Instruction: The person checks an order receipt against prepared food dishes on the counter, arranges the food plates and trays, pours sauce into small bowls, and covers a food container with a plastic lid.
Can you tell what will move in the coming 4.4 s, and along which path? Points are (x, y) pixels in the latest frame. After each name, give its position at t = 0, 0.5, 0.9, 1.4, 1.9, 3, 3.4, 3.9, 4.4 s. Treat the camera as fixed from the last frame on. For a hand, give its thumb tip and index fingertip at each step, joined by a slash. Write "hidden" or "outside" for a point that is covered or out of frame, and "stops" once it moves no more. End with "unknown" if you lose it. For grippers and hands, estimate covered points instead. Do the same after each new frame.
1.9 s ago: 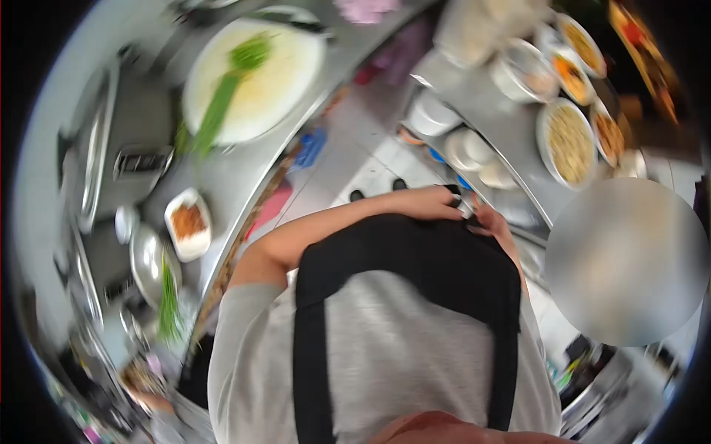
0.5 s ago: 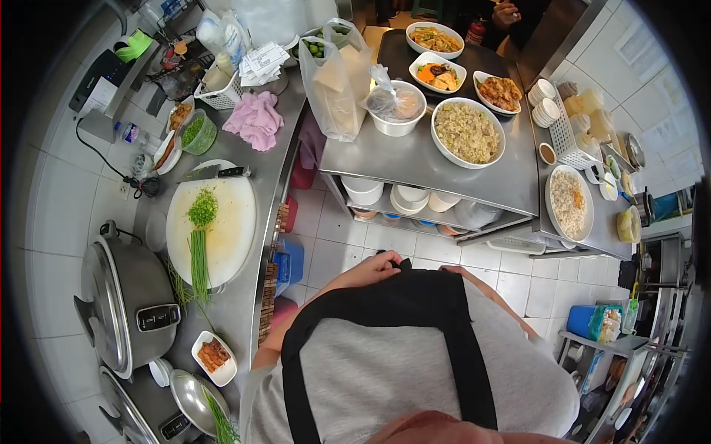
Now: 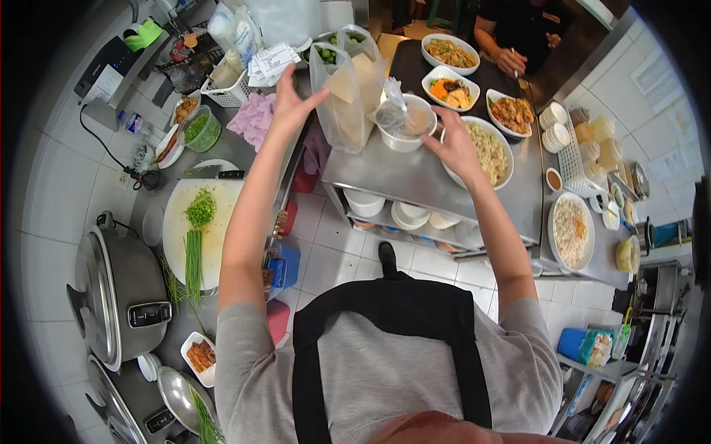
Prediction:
translucent plastic bag with brown packages: (349, 91) (343, 95) (260, 97) (214, 128) (204, 131) stops
white tub with bagged food: (405, 121) (407, 124) (385, 129) (293, 125) (266, 125) stops
left hand: (324, 90)/(291, 64) (319, 49)/(326, 53) (224, 51)/(229, 53) (171, 109)/(175, 110) (169, 115)/(165, 110) (452, 159)/(439, 155) (489, 113)/(485, 106) (498, 122)/(490, 115) (517, 106)/(504, 114)
right hand: (426, 137)/(434, 112) (427, 107)/(416, 103) (405, 111)/(395, 106) (309, 104)/(303, 103) (284, 108)/(285, 111) (523, 259)/(517, 253) (536, 198)/(537, 200) (507, 131)/(519, 146) (532, 144)/(536, 141)

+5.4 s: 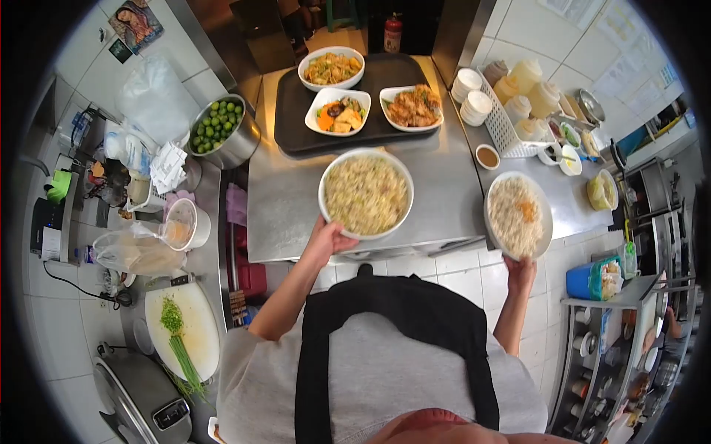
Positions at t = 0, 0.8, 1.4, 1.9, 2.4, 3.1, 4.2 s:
large bowl of fried rice: (366, 193) (332, 190) stops
large bowl of white rice with orange topping: (518, 215) (528, 228) (536, 215) stops
printed order receipt: hidden hidden hidden hidden hidden (411, 212) (428, 206)
left hand: (341, 224)/(337, 210) (326, 228)/(318, 221) (304, 239)/(283, 232) (278, 230)/(276, 222) unknown
right hand: (525, 250)/(527, 241) (525, 264)/(527, 258) (470, 213)/(465, 208) outside unknown

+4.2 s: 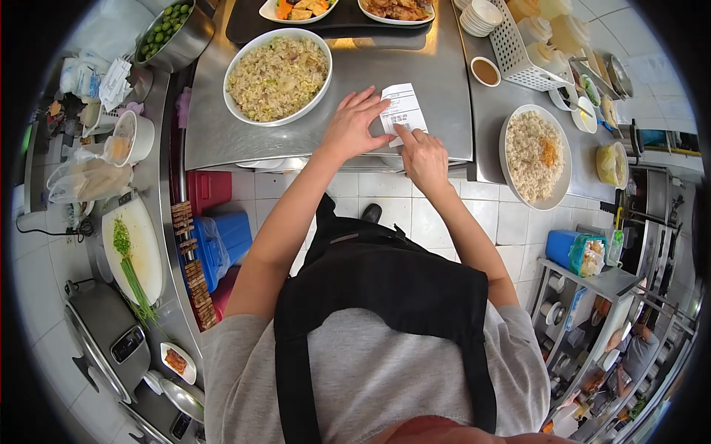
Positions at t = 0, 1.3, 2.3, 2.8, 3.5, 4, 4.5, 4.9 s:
white dish of sliced crispy pork: (180, 358) (180, 358) (177, 359) (197, 243) (384, 61) (378, 55) stops
printed order receipt: (402, 113) (409, 103) (406, 113) (406, 113) (406, 113) (425, 130) (486, 235) (490, 219)
left hand: (390, 136)/(388, 102) (384, 140)/(381, 108) (190, 365)/(188, 358) (196, 298)/(180, 270) (363, 88)/(362, 73) (423, 148)/(425, 133) (485, 252)/(503, 251) (492, 225)/(509, 220)
right hand: (408, 146)/(397, 126) (418, 142)/(409, 118) (425, 143)/(419, 113) (429, 148)/(419, 125) (433, 156)/(430, 133) (444, 181)/(448, 184) (472, 289)/(490, 284) (490, 254)/(514, 243)

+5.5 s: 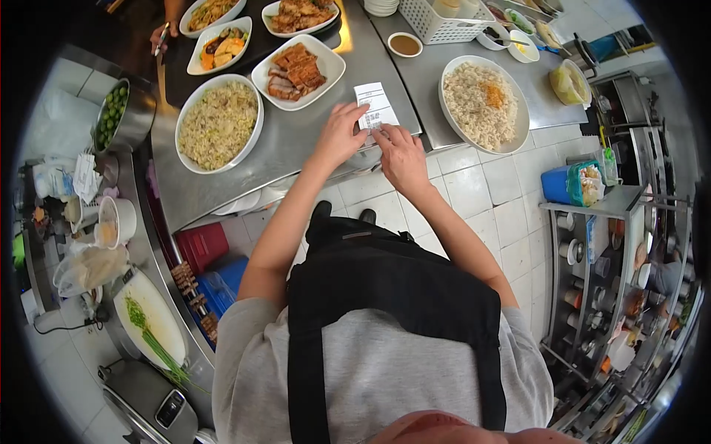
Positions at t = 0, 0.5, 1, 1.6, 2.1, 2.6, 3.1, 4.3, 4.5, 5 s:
printed order receipt: (375, 108) (377, 112) (377, 112) (377, 112) (377, 112) (377, 112) (377, 112) (377, 112) (378, 112) (192, 160)
left hand: (362, 129)/(367, 105) (366, 136)/(364, 104) (363, 137)/(364, 104) (368, 138)/(365, 105) (368, 139)/(363, 104) (368, 140)/(363, 104) (366, 139)/(363, 103) (368, 140)/(364, 104) (367, 139)/(363, 104) (167, 188)/(172, 163)
right hand: (389, 154)/(376, 132) (388, 151)/(374, 129) (382, 153)/(368, 132) (401, 156)/(389, 129) (406, 144)/(395, 126) (405, 148)/(393, 131) (381, 148)/(367, 124) (413, 204)/(417, 177) (424, 205)/(424, 182) (242, 49)/(247, 43)

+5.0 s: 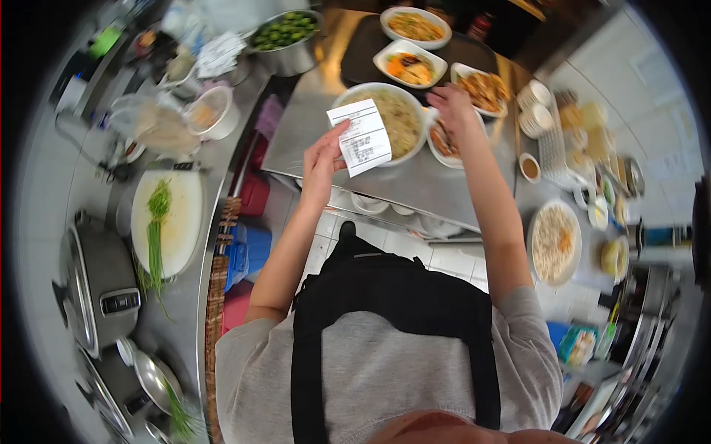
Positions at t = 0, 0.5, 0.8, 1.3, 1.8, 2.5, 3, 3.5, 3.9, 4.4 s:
white dish of mixed vegetables: (409, 65) (414, 65) (441, 69) (507, 212) (498, 208) (500, 200) (535, 212) (595, 262) (588, 251) (595, 248)
white dish of sliced crispy pork: (447, 141) (447, 141) (447, 141) (458, 138) (464, 133) (383, 52) (378, 59) stops
printed order receipt: (360, 137) (295, 116) (300, 117) (438, 189) (455, 174) (350, 67) (323, 75) (475, 158) (503, 175) (490, 173)
left hand: (340, 141)/(352, 125) (249, 113)/(280, 105) (259, 109)/(287, 105) (441, 161)/(448, 178) (452, 155)/(460, 168) (357, 59)/(358, 68) (337, 45)/(328, 67) (466, 160)/(476, 143) (498, 178)/(508, 164) (484, 162)/(493, 160)
right hand: (441, 90)/(442, 86) (429, 83)/(426, 82) (466, 99)/(456, 93) (515, 241)/(513, 232) (508, 235)/(508, 225) (510, 228)/(512, 218) (544, 244)/(543, 236) (594, 282)/(591, 279) (590, 273)/(588, 271) (554, 144)/(554, 134)

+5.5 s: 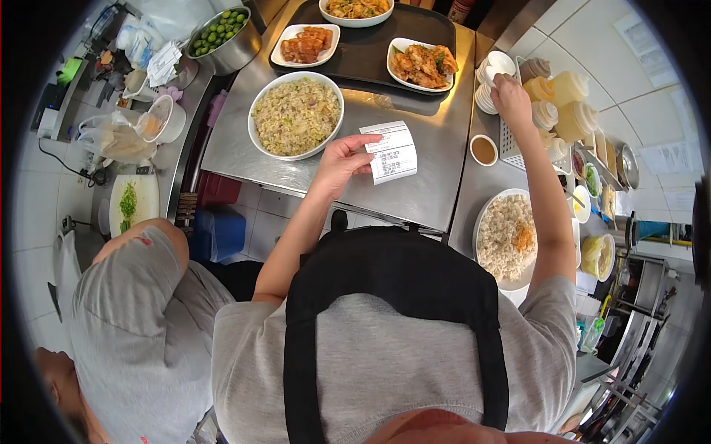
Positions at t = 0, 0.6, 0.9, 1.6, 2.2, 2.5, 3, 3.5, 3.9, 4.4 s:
printed order receipt: (389, 152) (386, 150) (385, 150) (364, 157) (336, 177) (295, 209) (271, 239) (280, 243) (281, 242) (283, 238)
small white sauce bowl: (499, 69) (419, 151) stops
large squeeze bottle of yellow sauce: (568, 89) (568, 89) (568, 89) (568, 81) (658, 116) (535, 187) (457, 198) (447, 230) (459, 226) (477, 222)
left hand: (372, 155)/(380, 138) (365, 155)/(373, 136) (364, 155)/(369, 135) (346, 171)/(347, 146) (316, 191)/(317, 166) (281, 222)/(279, 199) (257, 253)/(253, 229) (267, 254)/(266, 233) (268, 252)/(267, 233) (267, 248)/(268, 230)
right hand: (494, 92)/(496, 87) (519, 107)/(522, 86) (578, 78)/(581, 63) (567, 73)/(584, 60) (683, 160)/(683, 156) (583, 177)/(624, 165) (448, 194)/(513, 184) (427, 215)/(455, 185) (431, 211)/(453, 180) (444, 213)/(459, 175)

